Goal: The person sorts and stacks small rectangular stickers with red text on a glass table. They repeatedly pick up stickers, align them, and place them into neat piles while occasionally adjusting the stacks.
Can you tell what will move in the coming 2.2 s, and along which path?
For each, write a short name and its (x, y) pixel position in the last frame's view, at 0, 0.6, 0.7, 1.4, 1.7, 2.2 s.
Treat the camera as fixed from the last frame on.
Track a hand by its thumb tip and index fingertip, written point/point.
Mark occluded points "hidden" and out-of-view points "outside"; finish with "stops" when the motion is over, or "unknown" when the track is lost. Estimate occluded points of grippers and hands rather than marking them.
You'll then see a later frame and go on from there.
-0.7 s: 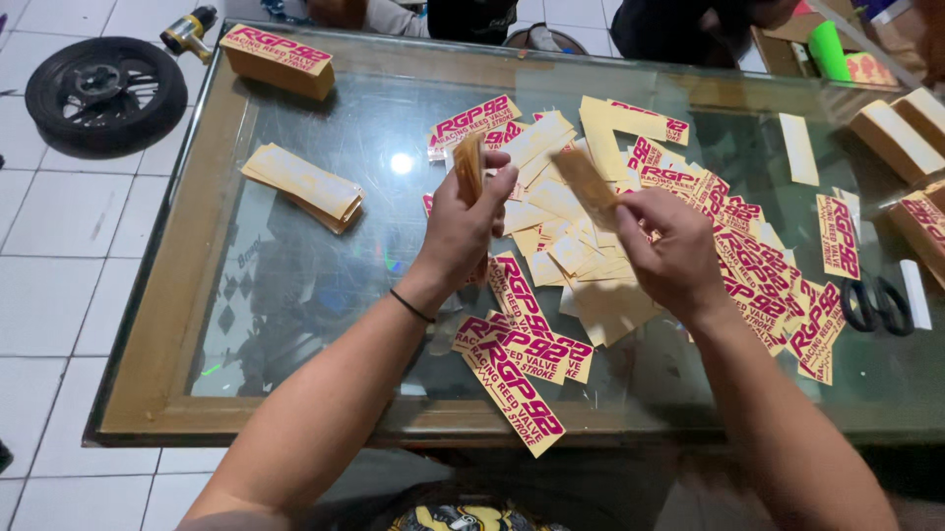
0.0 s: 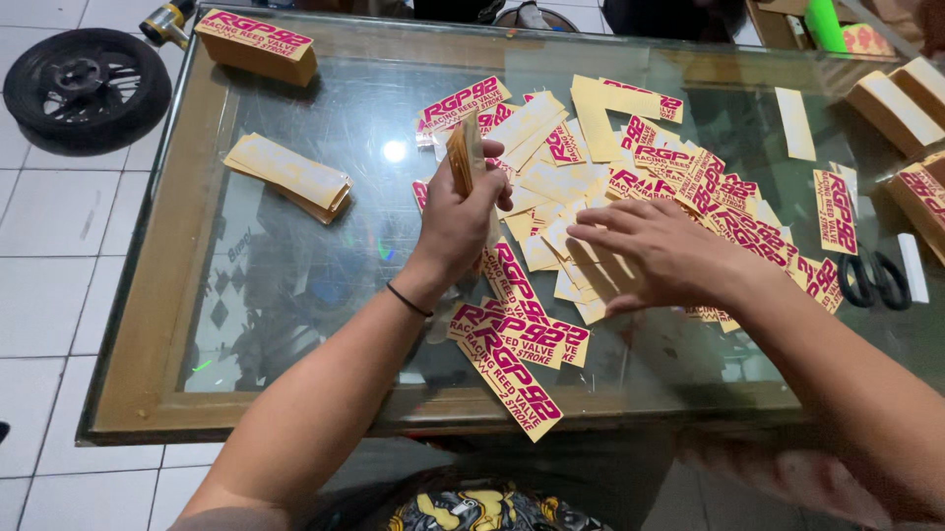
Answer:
loose bunch of yellow stickers: (598, 265) (593, 257) (592, 254) (599, 198) (620, 146) (498, 190)
left hand: (499, 176)/(503, 151) (492, 175)/(498, 148) (493, 174)/(499, 148) (494, 172)/(501, 149) (500, 160)/(502, 148) (509, 183)/(522, 163)
right hand: (602, 316)/(571, 232) (587, 283)/(567, 243) (591, 281)/(569, 245) (616, 184)/(605, 142) (635, 95)/(632, 78) (491, 99)/(506, 120)

